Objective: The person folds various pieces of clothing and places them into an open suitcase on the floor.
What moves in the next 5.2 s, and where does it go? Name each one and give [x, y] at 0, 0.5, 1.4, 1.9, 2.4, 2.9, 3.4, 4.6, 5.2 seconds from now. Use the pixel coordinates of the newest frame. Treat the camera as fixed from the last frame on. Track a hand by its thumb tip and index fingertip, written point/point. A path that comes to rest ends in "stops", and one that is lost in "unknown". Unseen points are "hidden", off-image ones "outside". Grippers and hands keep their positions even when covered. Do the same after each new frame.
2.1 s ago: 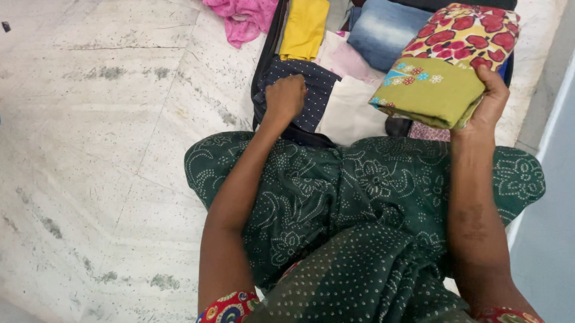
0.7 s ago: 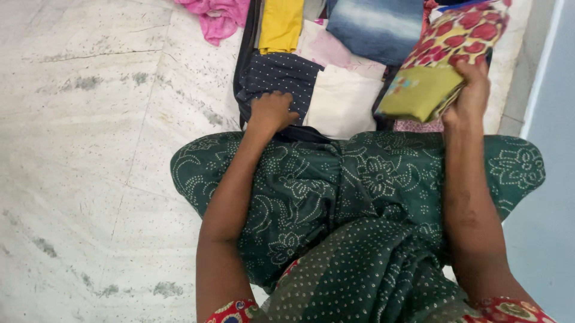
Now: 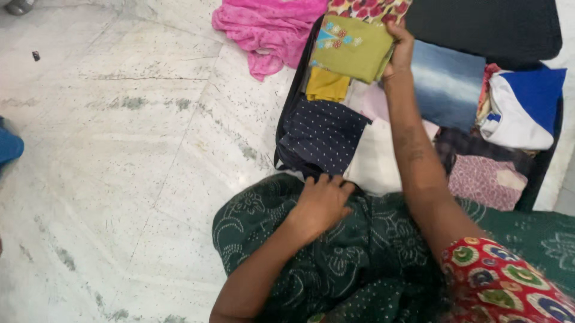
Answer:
folded green and red floral cloth: [359, 31] [333, 55] [333, 57] [338, 69] stops
left hand: [349, 213]/[349, 188] [343, 212]/[345, 184] [348, 212]/[351, 185] [353, 191]/[354, 169] [334, 176]/[332, 153] [354, 178]/[354, 154] [356, 178]/[359, 157] [354, 186]/[356, 164] [353, 189]/[353, 167]
right hand: [387, 30]/[387, 12] [350, 63]/[366, 45] [342, 72]/[347, 56] [357, 126]/[357, 109] [369, 133]/[369, 113] [399, 166]/[390, 157] [407, 159]/[412, 147] [423, 165]/[424, 157] [408, 148]/[414, 138]

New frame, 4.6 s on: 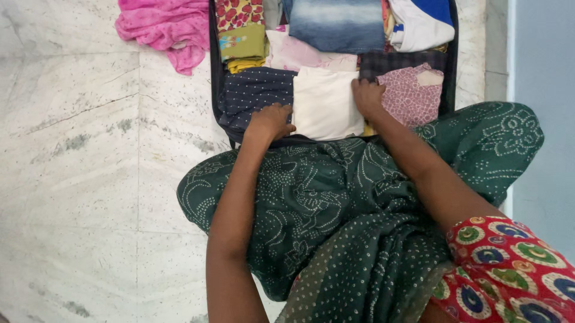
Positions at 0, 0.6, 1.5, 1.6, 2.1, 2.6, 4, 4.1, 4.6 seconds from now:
white cloth with pink flowers: [304, 54] [304, 54] [304, 56] [306, 56] [285, 73] [280, 83] [266, 71] [278, 82] [295, 112]
left hand: [294, 130]/[289, 111] [294, 133]/[289, 114] [295, 137]/[290, 120] [295, 137]/[290, 120] [275, 122]/[269, 88] [266, 83]/[270, 76] [236, 101]/[235, 92] [249, 120]/[246, 114] [266, 150]/[268, 142]
right hand: [359, 93]/[358, 85] [339, 82]/[342, 71] [341, 60]/[353, 60] [337, 65]/[349, 66] [295, 107]/[288, 103] [301, 84]/[292, 67] [338, 66]/[333, 57] [328, 102]/[323, 92] [325, 144]/[323, 141]

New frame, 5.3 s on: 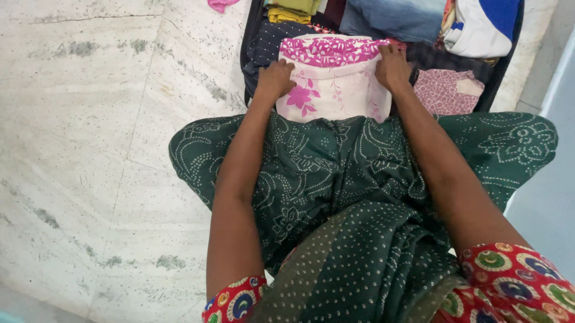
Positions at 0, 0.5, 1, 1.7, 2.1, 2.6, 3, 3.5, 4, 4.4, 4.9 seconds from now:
white cloth with pink flowers: [333, 79] [335, 80] [335, 83] [341, 76] [340, 76] [341, 75] [370, 91] [352, 83] [344, 82] [339, 91] [340, 89]
left hand: [295, 88]/[292, 72] [291, 72]/[295, 51] [287, 56]/[279, 35] [316, 121]/[316, 113] [332, 129]/[335, 109] [303, 72]/[305, 60] [298, 55]/[307, 42] [300, 66]/[296, 56] [296, 98]/[301, 88] [294, 92]/[298, 87] [289, 95]/[293, 89]
right hand: [380, 64]/[380, 48] [380, 60]/[376, 56] [384, 48]/[386, 37] [339, 126]/[337, 119] [353, 111]/[351, 104] [365, 76]/[363, 64] [394, 91]/[405, 82] [412, 44]/[418, 37] [369, 127]/[364, 104] [373, 92]/[374, 84] [355, 119]/[349, 116]

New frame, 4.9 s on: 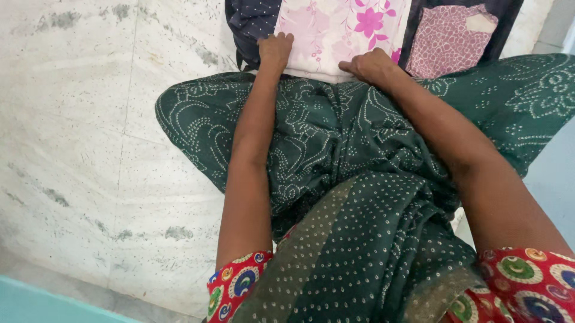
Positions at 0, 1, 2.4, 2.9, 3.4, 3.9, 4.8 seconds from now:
white cloth with pink flowers: [338, 36] [345, 29] hidden hidden [524, 27] [270, 126] [339, 121]
left hand: [284, 50]/[287, 42] [303, 5]/[304, 2] unknown
right hand: [355, 68]/[349, 65] [328, 64]/[341, 25] unknown

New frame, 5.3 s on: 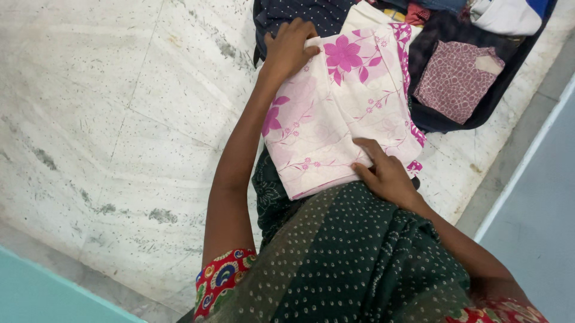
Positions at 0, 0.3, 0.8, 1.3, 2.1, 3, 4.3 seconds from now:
white cloth with pink flowers: [340, 109] [330, 114] [332, 108] [327, 106] [333, 104] [319, 102] [329, 101]
left hand: [317, 52]/[312, 39] [266, 60]/[251, 44] [262, 121]/[262, 115] [253, 123]/[241, 99] [276, 58]/[269, 47] [268, 42]/[265, 29] [319, 102]/[300, 69]
right hand: [356, 165]/[356, 145] [413, 101]/[410, 97] [413, 103]/[406, 97] [417, 95]/[425, 80] [308, 157]/[298, 137] [300, 161]/[291, 147] [402, 88]/[401, 80]

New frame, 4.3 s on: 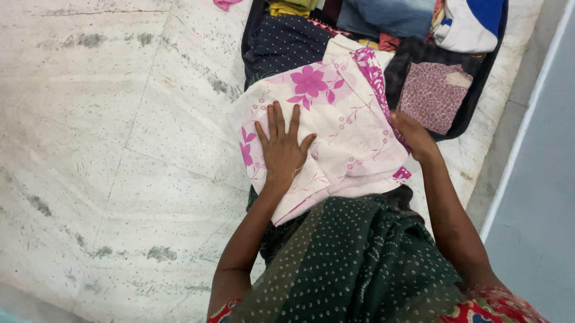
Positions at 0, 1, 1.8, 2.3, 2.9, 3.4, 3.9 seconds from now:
white cloth with pink flowers: [323, 133] [304, 142] [313, 143] [324, 141] [312, 139] [316, 137] [313, 120]
left hand: [315, 135]/[295, 105] [303, 137]/[301, 111] [318, 134]/[306, 115] [317, 130]/[316, 117] [263, 84]/[263, 79] [270, 89]/[273, 79] [285, 62]/[273, 37]
right hand: [391, 118]/[388, 111] [324, 163]/[319, 144] [365, 175]/[354, 153] [340, 79]/[333, 63] [296, 77]/[297, 69] [300, 85]/[300, 70] [328, 61]/[335, 38]

